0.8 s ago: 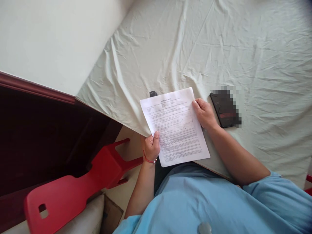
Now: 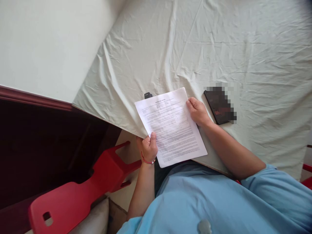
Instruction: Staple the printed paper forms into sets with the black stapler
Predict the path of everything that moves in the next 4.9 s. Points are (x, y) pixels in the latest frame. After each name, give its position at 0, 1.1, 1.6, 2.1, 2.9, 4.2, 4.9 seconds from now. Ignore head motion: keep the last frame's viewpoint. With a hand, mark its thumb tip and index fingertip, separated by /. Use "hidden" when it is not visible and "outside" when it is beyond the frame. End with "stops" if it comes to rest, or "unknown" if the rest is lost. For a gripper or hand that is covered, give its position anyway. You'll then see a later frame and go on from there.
stack of printed paper forms: (172, 127) (171, 126) (172, 127) (172, 126) (172, 126) (179, 148) (181, 159)
left hand: (154, 133)/(156, 143) (154, 133)/(157, 141) (154, 133)/(157, 140) (156, 133)/(160, 135) (159, 134)/(159, 131) (165, 172)/(169, 179) (170, 178)/(176, 192)
right hand: (186, 100)/(189, 107) (184, 101)/(187, 107) (184, 102)/(188, 107) (183, 103)/(185, 106) (184, 102)/(184, 106) (184, 107)/(184, 110) (179, 160)/(181, 163)

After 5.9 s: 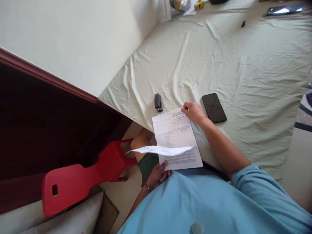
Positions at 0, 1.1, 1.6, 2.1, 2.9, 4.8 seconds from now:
stack of printed paper forms: (175, 140) (172, 157) (172, 150) (174, 138) (173, 154) (168, 158)
right hand: (183, 109)/(183, 110) (205, 205)/(211, 208) (180, 110)/(180, 113) (184, 110)/(184, 111) (199, 183)/(210, 185) (200, 188)/(195, 187)

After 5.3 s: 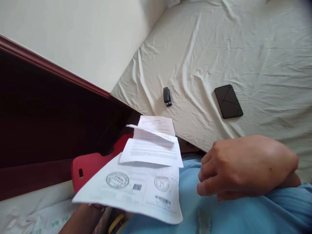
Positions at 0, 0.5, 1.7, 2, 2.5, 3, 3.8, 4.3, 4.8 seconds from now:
stack of printed paper forms: (161, 153) (148, 153) (179, 129) (186, 130) (192, 133) (192, 133) (191, 126) (189, 126) (190, 129)
right hand: (219, 200)/(212, 200) (186, 175)/(172, 175) (186, 122)/(186, 121) (194, 120)/(193, 121) (177, 102)/(179, 107) (174, 105)/(175, 108) (173, 100)/(174, 102) (172, 99)/(162, 101) (176, 100)/(170, 96)

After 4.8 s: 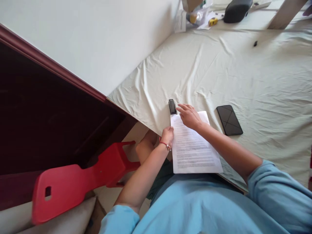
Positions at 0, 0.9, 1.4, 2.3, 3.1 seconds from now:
stack of printed paper forms: (194, 144) (194, 135) (192, 135) (195, 132) (194, 132)
left hand: (175, 127)/(176, 129) (177, 134)/(178, 135) (176, 134)/(177, 137) (176, 136)/(177, 131) (180, 150)/(180, 157)
right hand: (183, 113)/(176, 109) (211, 124)/(210, 129) (211, 124)/(209, 129) (214, 124)/(211, 127) (215, 123)/(213, 127)

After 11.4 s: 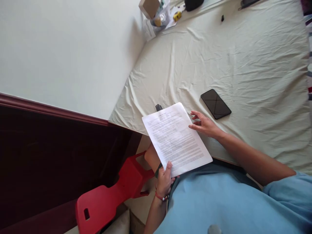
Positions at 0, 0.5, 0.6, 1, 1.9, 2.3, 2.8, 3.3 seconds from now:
stack of printed paper forms: (176, 139) (186, 138) (185, 139) (186, 138) (196, 147) (199, 146) (192, 139) (188, 135)
left hand: (171, 160)/(175, 163) (167, 148)/(171, 145) (166, 139)/(169, 135) (170, 136)/(172, 131) (176, 137)/(181, 135) (175, 131)/(180, 133) (169, 130)/(171, 129) (167, 125)/(167, 124)
right hand: (189, 126)/(188, 113) (192, 123)/(191, 125) (190, 125)/(189, 126) (190, 126)/(188, 126) (176, 120)/(179, 123) (171, 119)/(174, 121) (167, 118)/(167, 119) (167, 114)/(168, 115)

